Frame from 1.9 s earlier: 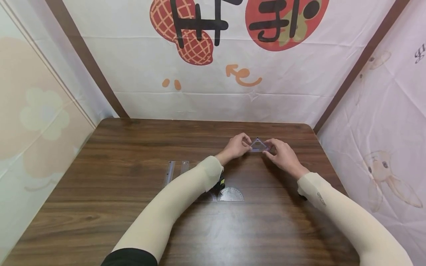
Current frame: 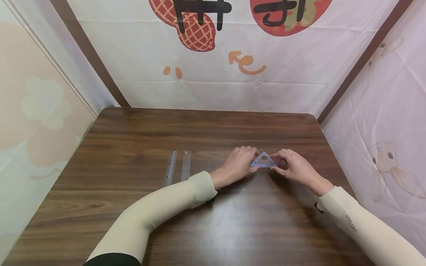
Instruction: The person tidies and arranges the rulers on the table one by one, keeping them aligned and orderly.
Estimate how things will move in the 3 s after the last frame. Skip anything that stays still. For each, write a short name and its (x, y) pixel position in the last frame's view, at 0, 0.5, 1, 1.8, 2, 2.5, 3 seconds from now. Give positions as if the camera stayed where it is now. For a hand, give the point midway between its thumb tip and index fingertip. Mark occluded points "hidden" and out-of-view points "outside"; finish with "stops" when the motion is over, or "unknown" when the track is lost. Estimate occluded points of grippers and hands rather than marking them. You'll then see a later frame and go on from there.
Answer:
clear blue triangle ruler: (264, 161) (264, 172) (264, 178) (263, 183) stops
left hand: (249, 162) (248, 172) (248, 179) (247, 184) stops
right hand: (263, 164) (264, 174) (264, 181) (263, 186) stops

